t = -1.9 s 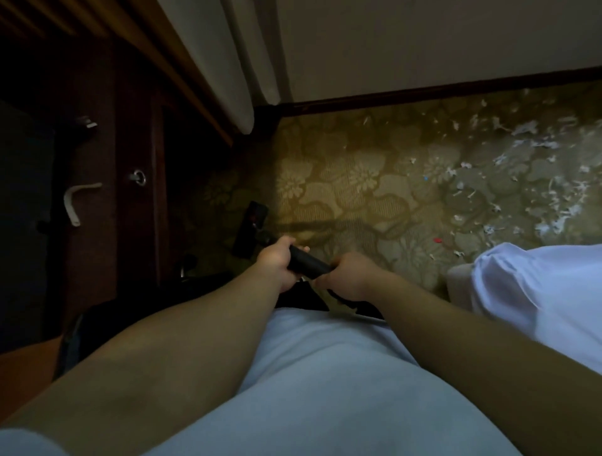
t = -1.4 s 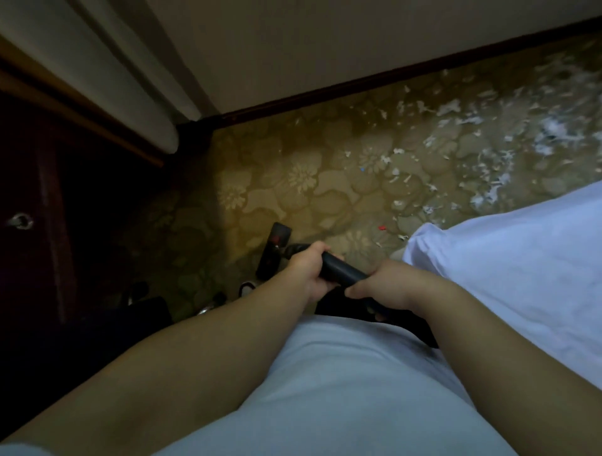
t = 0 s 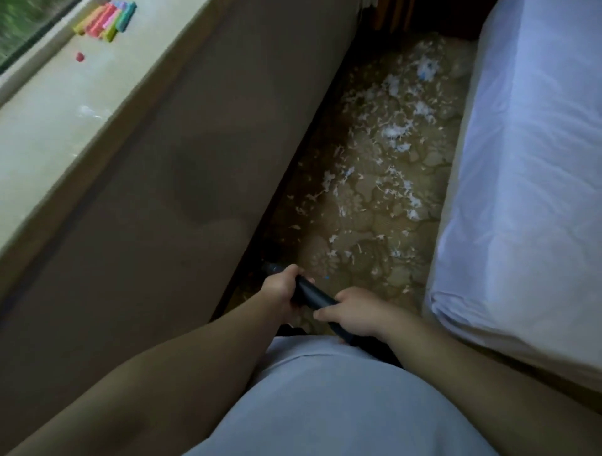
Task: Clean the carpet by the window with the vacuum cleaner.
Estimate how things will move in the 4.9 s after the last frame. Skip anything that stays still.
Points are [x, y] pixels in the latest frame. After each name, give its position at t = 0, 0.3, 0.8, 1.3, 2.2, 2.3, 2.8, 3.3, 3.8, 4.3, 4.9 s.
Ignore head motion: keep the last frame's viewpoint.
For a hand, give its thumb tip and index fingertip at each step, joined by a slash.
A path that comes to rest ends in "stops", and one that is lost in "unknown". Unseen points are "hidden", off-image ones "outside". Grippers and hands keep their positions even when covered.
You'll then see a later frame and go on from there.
black vacuum cleaner wand with floor head and hose: [309, 292] [308, 294] [396, 328] [507, 382] [400, 169] [395, 154] [368, 119] [368, 170] [392, 271] [447, 311] [460, 179]
left hand: [304, 276]/[307, 281] [305, 277]/[308, 281] [396, 306]/[395, 313] [508, 364]/[502, 371] [402, 172]/[406, 164] [397, 154]/[399, 150] [375, 111]/[372, 116] [375, 162]/[373, 170] [397, 258]/[403, 268] [462, 300]/[449, 300] [470, 178]/[466, 180]
right hand: [312, 314]/[329, 319] [305, 311]/[324, 323] [400, 350]/[411, 364] [515, 412]/[528, 435] [394, 164]/[390, 185] [388, 145]/[386, 168] [364, 110]/[361, 135] [364, 162]/[358, 183] [390, 265]/[376, 296] [445, 309]/[427, 329] [459, 171]/[448, 186]

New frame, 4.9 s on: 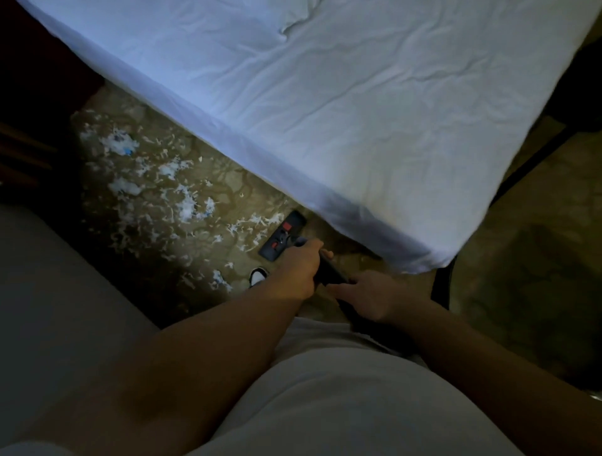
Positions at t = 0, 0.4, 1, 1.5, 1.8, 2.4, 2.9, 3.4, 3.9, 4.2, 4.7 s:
black vacuum cleaner wand with floor head and hose: [327, 272] [218, 218] [153, 195] [167, 200] [232, 220] [433, 352] [398, 365] [220, 325] [124, 307] [140, 327] [269, 375]
left hand: [322, 247]/[322, 250] [225, 201]/[229, 206] [152, 181]/[153, 184] [168, 187]/[167, 190] [237, 200]/[238, 207] [429, 314]/[411, 315] [388, 330]/[389, 334] [217, 298]/[220, 304] [118, 288]/[126, 292] [135, 300]/[143, 305] [249, 342]/[252, 346]
right hand: [326, 283]/[344, 308] [206, 221]/[220, 240] [144, 198]/[160, 210] [157, 205]/[176, 219] [221, 226]/[237, 246] [449, 379]/[468, 402] [402, 396]/[413, 406] [212, 345]/[237, 356] [106, 324]/[139, 326] [121, 347]/[150, 349] [260, 417]/[282, 398]

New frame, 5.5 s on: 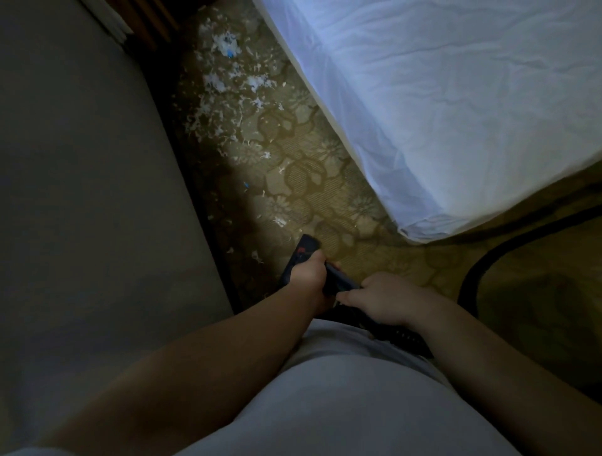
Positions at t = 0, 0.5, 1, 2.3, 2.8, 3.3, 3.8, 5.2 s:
black vacuum cleaner wand with floor head and hose: [337, 281] [288, 252] [216, 216] [326, 242] [314, 357] outside [300, 306] [245, 178]
left hand: [327, 256]/[335, 266] [282, 232]/[285, 236] [213, 199]/[216, 203] [302, 233]/[309, 235] [288, 351]/[292, 346] [289, 455]/[291, 442] [276, 308]/[278, 304] [230, 170]/[232, 170]
right hand: [334, 291]/[357, 311] [280, 260]/[302, 275] [202, 220]/[223, 236] [331, 248]/[357, 246] [324, 371]/[345, 352] outside [309, 314]/[327, 300] [243, 180]/[265, 184]

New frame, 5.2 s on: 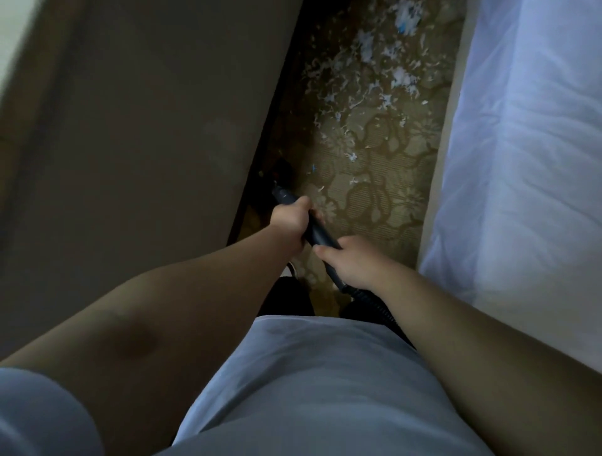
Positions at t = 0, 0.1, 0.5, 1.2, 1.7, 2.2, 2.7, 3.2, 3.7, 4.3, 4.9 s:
black vacuum cleaner wand with floor head and hose: [318, 235] [318, 237] [353, 297] [378, 219] [413, 157] [375, 26] [381, 13] outside outside outside [433, 22]
left hand: [311, 209]/[313, 212] [313, 209]/[317, 215] [359, 266]/[357, 274] [384, 186]/[380, 193] [422, 141]/[420, 155] [397, 26]/[395, 39] [400, 17]/[397, 18] outside/[409, 0] outside outside [446, 33]/[446, 25]
right hand: [314, 243]/[331, 264] [310, 245]/[325, 267] [336, 304]/[347, 339] [373, 241]/[377, 252] [406, 160]/[410, 179] [360, 1]/[355, 30] outside/[366, 16] outside outside outside [423, 15]/[416, 30]

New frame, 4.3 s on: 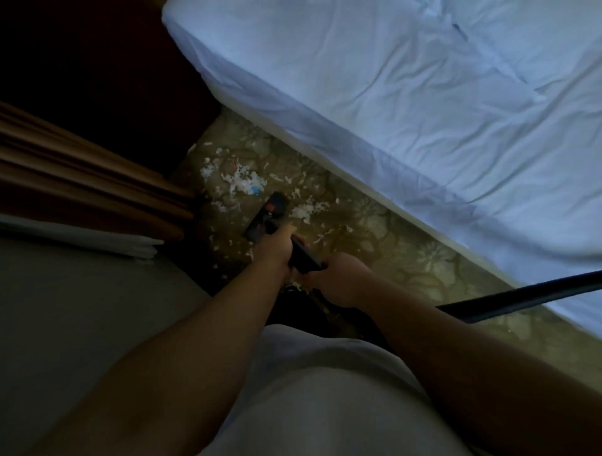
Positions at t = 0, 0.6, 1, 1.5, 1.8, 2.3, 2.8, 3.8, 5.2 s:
black vacuum cleaner wand with floor head and hose: [303, 259] [479, 325] [434, 287] [275, 185] [230, 159] [257, 151] [390, 202] [316, 220] [384, 292]
left hand: [296, 232]/[301, 243] [463, 292]/[474, 302] [425, 259]/[428, 264] [273, 169]/[271, 169] [227, 143]/[229, 148] [254, 136]/[253, 140] [385, 181]/[385, 186] [305, 198]/[305, 202] [363, 268]/[364, 274]
right hand: [302, 278]/[315, 287] [495, 354]/[512, 371] [448, 312]/[460, 326] [270, 198]/[285, 210] [226, 164]/[240, 174] [253, 158]/[265, 167] [391, 211]/[400, 228] [313, 233]/[333, 240] [401, 314]/[417, 319]

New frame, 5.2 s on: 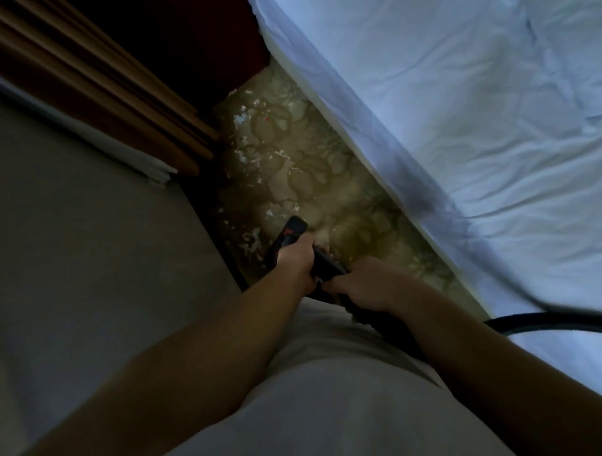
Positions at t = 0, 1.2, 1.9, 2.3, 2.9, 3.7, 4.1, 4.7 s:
black vacuum cleaner wand with floor head and hose: [325, 266] [231, 266] [377, 349] [484, 412] [511, 410] [297, 279] [254, 249] [377, 240]
left hand: [320, 240]/[319, 247] [226, 240]/[232, 246] [354, 314]/[358, 317] [448, 366]/[458, 375] [479, 360]/[482, 367] [295, 249]/[295, 254] [256, 224]/[258, 232] [381, 216]/[381, 225]
right hand: [325, 286]/[339, 296] [215, 287]/[233, 294] [379, 391]/[392, 378] outside outside [284, 300]/[302, 315] [239, 265]/[256, 280] [369, 259]/[382, 275]

